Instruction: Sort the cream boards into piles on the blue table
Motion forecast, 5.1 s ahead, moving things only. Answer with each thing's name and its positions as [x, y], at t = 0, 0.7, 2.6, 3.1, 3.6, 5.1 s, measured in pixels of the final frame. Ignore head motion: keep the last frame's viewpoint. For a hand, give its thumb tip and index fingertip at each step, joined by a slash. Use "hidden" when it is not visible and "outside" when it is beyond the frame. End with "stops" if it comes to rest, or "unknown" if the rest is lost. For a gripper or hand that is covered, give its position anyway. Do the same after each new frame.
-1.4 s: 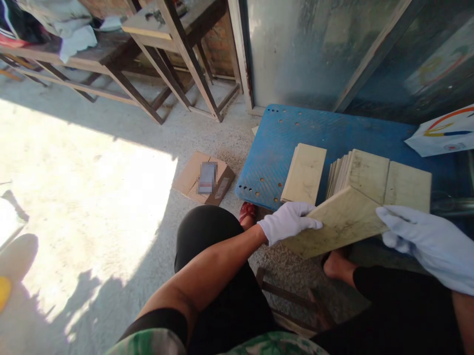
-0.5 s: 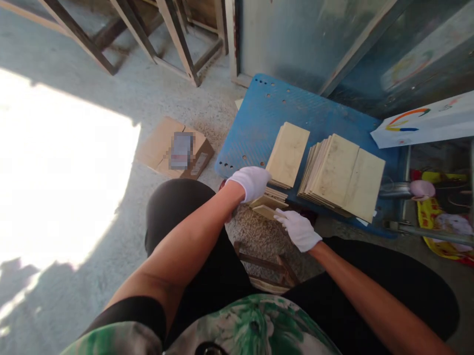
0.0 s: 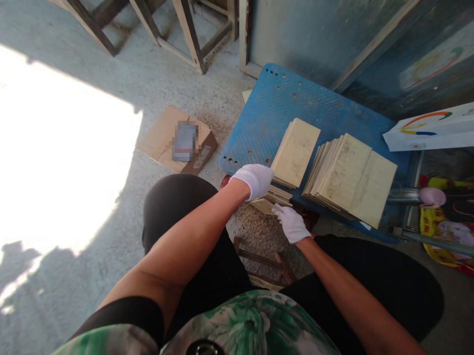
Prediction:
cream board: [296, 153] [296, 153] [296, 153] [296, 153] [299, 152] [302, 181]
left hand: [266, 192]/[270, 188] [255, 205]/[258, 199] [266, 185]/[263, 179] [283, 180]/[280, 170] [285, 180]/[281, 171] [313, 174]/[302, 166]
right hand: [275, 211]/[275, 206] [291, 205]/[291, 210] [289, 200]/[291, 199] [291, 179]/[290, 181] [300, 175]/[295, 180] [309, 214]/[308, 204]

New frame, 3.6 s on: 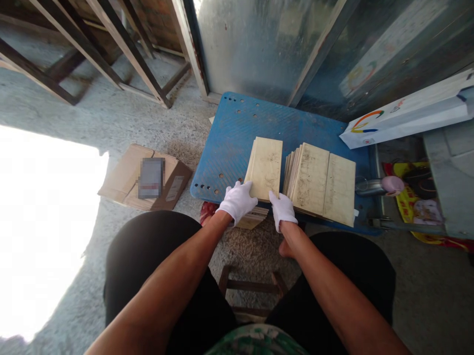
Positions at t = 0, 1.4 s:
cream board: [266, 169] [265, 200]
right hand: [270, 191]/[268, 195] [274, 235]/[276, 222]

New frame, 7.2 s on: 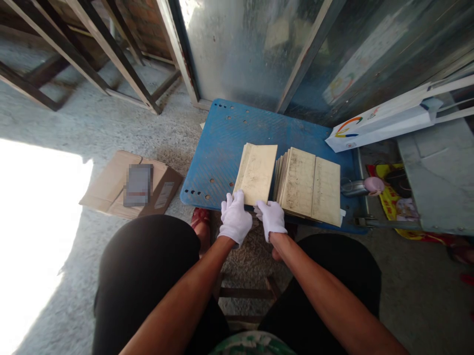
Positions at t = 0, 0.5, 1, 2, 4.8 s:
cream board: [257, 175] [254, 177] [247, 214] [267, 271] [244, 218]
left hand: [244, 214]/[242, 192] [237, 197]/[232, 183] [243, 197]/[246, 187] [262, 271]/[259, 264] [254, 246]/[250, 233]
right hand: [257, 202]/[257, 206] [252, 198]/[252, 199] [251, 267]/[249, 254] [278, 279]/[276, 270] [261, 207]/[262, 203]

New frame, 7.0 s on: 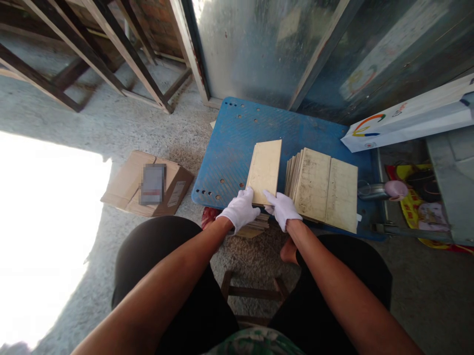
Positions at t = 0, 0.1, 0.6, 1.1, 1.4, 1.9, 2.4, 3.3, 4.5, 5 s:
cream board: [264, 173] [265, 173] [252, 185] [277, 215] [281, 223] [272, 227] [257, 232] [238, 237] [246, 233] [246, 233]
left hand: [260, 210]/[250, 190] [262, 209]/[250, 191] [247, 168]/[249, 163] [276, 217]/[270, 213] [278, 230]/[269, 227] [270, 233]/[270, 227] [251, 238]/[257, 230] [236, 220]/[242, 216] [251, 208]/[250, 200] [254, 204]/[252, 195]
right hand: [263, 191]/[263, 194] [263, 191]/[263, 193] [261, 219]/[255, 215] [285, 217]/[288, 218] [291, 228]/[290, 221] [285, 234]/[283, 226] [270, 238]/[269, 233] unknown

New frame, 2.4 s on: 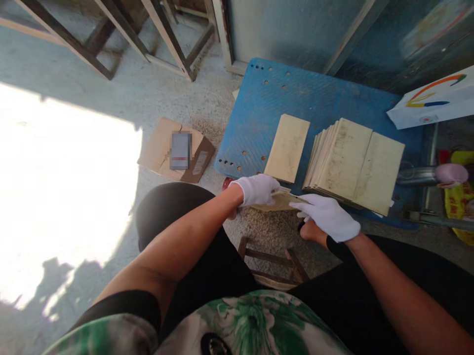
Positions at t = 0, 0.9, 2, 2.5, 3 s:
cream board: [277, 201] [258, 203] [265, 203] stops
left hand: [272, 204]/[278, 198] [259, 186]/[264, 184] [273, 178]/[272, 170] [276, 174]/[273, 166] [278, 178]/[273, 169]

